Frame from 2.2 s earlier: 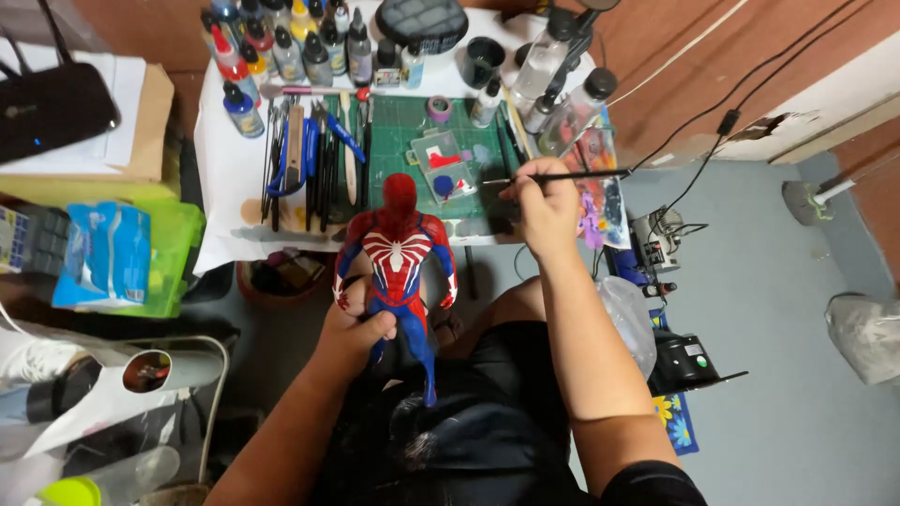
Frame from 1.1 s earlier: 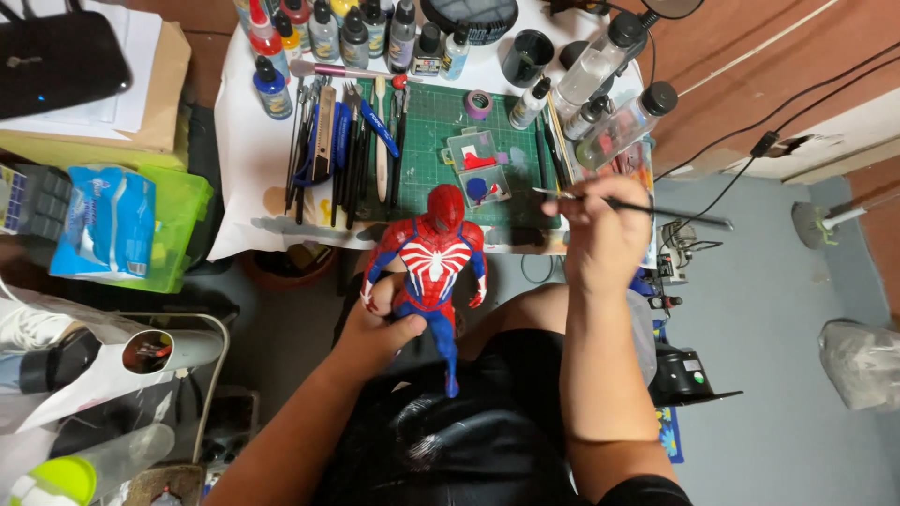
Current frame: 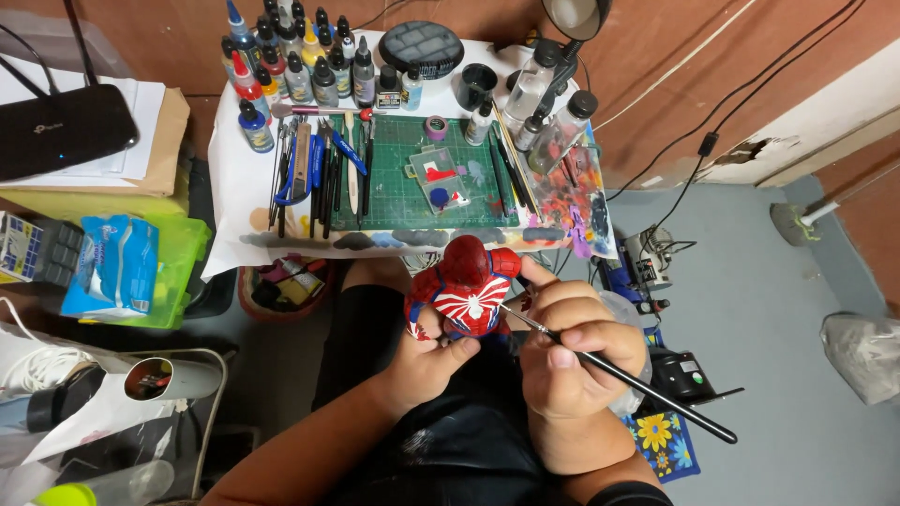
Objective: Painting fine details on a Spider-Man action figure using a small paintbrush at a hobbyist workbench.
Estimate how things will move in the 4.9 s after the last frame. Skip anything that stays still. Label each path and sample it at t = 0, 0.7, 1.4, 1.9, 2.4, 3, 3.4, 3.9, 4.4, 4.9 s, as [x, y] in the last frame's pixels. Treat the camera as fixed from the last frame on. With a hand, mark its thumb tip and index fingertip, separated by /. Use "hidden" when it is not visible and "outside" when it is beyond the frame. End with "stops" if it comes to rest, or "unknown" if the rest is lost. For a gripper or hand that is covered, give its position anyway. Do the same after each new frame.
long black fine-tip paintbrush: [622, 375] [622, 354] [620, 356] [609, 361] stops
right hand: [561, 349]/[572, 342] [552, 326]/[570, 322] [545, 321]/[557, 319] [534, 331]/[547, 328] [527, 327]/[542, 326] [532, 325]/[544, 322] stops

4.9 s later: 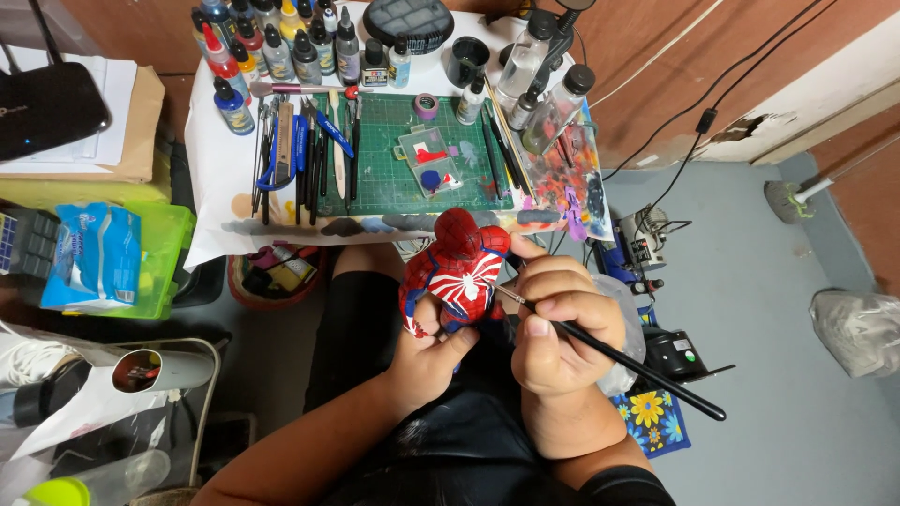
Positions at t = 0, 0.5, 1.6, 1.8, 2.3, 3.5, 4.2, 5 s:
Spider-Man action figure: [463, 287] [462, 288] [413, 277] [404, 272] [391, 267] [444, 266] [458, 279] [453, 282]
long black fine-tip paintbrush: [610, 351] [616, 351] [590, 192] [540, 171] [501, 158] [566, 341] [576, 358] [575, 361]
left hand: [477, 326]/[466, 277] [475, 329]/[465, 281] [435, 308]/[434, 291] [410, 310]/[414, 299] [401, 295]/[401, 276] [486, 297]/[485, 274] [492, 309]/[487, 277] [492, 311]/[489, 275]
right hand: [532, 316]/[544, 315] [537, 314]/[550, 313] [551, 182]/[551, 179] [510, 172]/[505, 169] [474, 168]/[472, 167] [528, 317]/[532, 306] [533, 333]/[537, 321] [522, 329]/[529, 319]

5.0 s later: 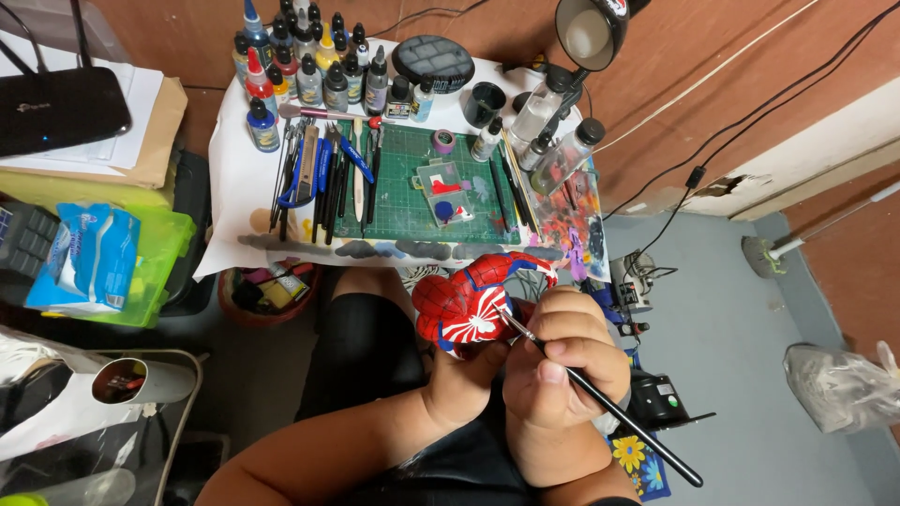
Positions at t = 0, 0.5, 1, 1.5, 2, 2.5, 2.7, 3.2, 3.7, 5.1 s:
Spider-Man action figure: [470, 312] [470, 311] [471, 310] [471, 311] [470, 313] [471, 313] [471, 313] [470, 310] [434, 294] [375, 299]
long black fine-tip paintbrush: [602, 398] [603, 396] [604, 395] [604, 398] [603, 397] [605, 398] [604, 400] [604, 393] [664, 307] [537, 182]
left hand: [506, 343]/[504, 308] [507, 343]/[502, 306] [506, 342]/[503, 307] [507, 342]/[504, 309] [506, 344]/[502, 311] [508, 345]/[510, 311] [509, 343]/[508, 309] [506, 342]/[500, 309] [459, 323]/[460, 302] [384, 326]/[366, 322]
right hand: [551, 363]/[556, 354] [555, 360]/[559, 352] [554, 361]/[558, 353] [549, 363]/[554, 355] [551, 362]/[554, 355] [554, 361]/[558, 356] [549, 363]/[552, 358] [555, 359]/[559, 352] [638, 293]/[640, 277] [515, 187]/[510, 187]

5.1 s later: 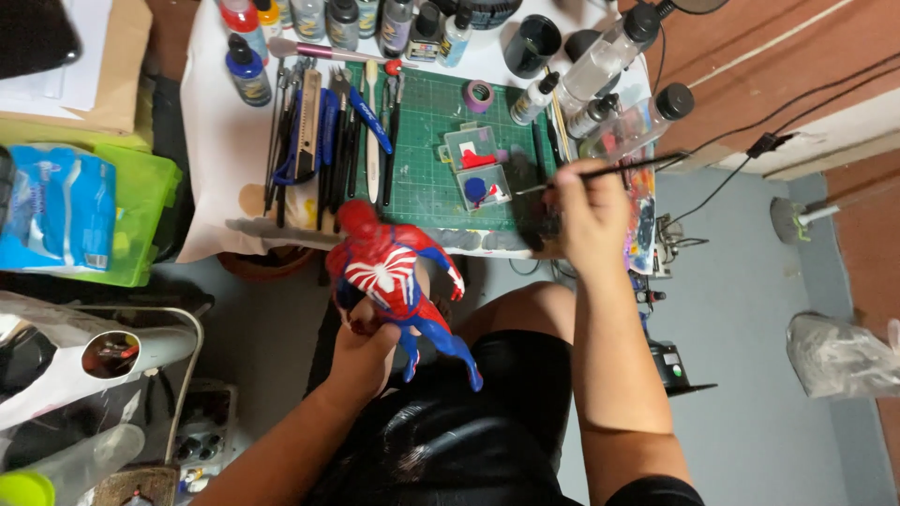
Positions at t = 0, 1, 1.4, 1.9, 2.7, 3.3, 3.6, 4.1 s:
Spider-Man action figure: [390, 287] [507, 365] [514, 369] [511, 366] [509, 365] [507, 361] stops
long black fine-tip paintbrush: [600, 171] [783, 427] [778, 433] [778, 428] [775, 437] [764, 428] stops
left hand: [399, 319]/[379, 313] [460, 409]/[481, 368] [461, 408]/[480, 365] [461, 407]/[480, 363] stops
right hand: [571, 174]/[565, 174] [685, 430]/[680, 410] [676, 422]/[670, 406] [667, 418]/[665, 405] [669, 422]/[659, 410] [659, 411]/[652, 402] stops

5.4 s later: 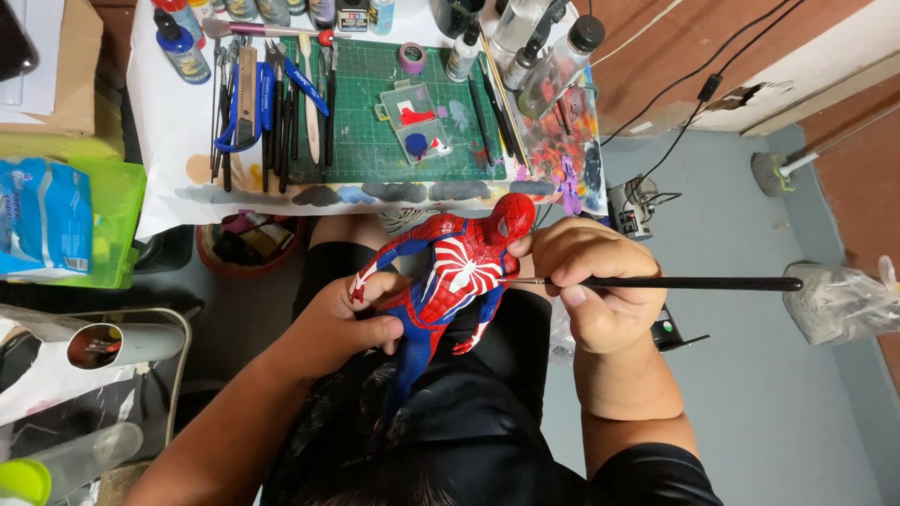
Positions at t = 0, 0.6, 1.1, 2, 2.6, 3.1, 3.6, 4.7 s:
Spider-Man action figure: [449, 285] [446, 285] [437, 280] [436, 280] [432, 268] stops
long black fine-tip paintbrush: [652, 282] [651, 283] [644, 271] [644, 272] [625, 254] stops
right hand: [563, 288]/[557, 285] [563, 287]/[555, 284] [552, 277]/[543, 274] [549, 280]/[541, 278] [534, 261]/[532, 260] stops

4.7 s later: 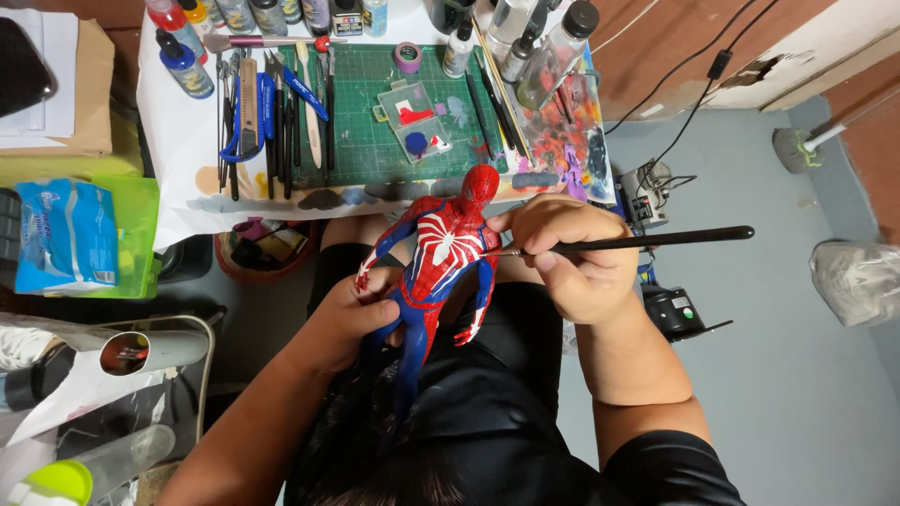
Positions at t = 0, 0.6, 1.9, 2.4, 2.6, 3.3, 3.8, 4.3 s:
Spider-Man action figure: [437, 264] [434, 246] [460, 190] stops
long black fine-tip paintbrush: [623, 242] [629, 240] [578, 345] [577, 337] [578, 334] [580, 332] stops
left hand: [404, 309]/[416, 296] [409, 291]/[419, 267] [514, 234]/[493, 204] [523, 227]/[496, 201] [522, 226]/[496, 201] [518, 228]/[495, 203] [521, 223]/[499, 197] [517, 226]/[496, 205]
right hand: [529, 249]/[526, 251] [584, 237]/[587, 222] [519, 299]/[534, 286] [502, 282]/[521, 274] [505, 278]/[524, 270] [504, 272]/[524, 266] [509, 264]/[526, 259] [509, 265]/[526, 260]

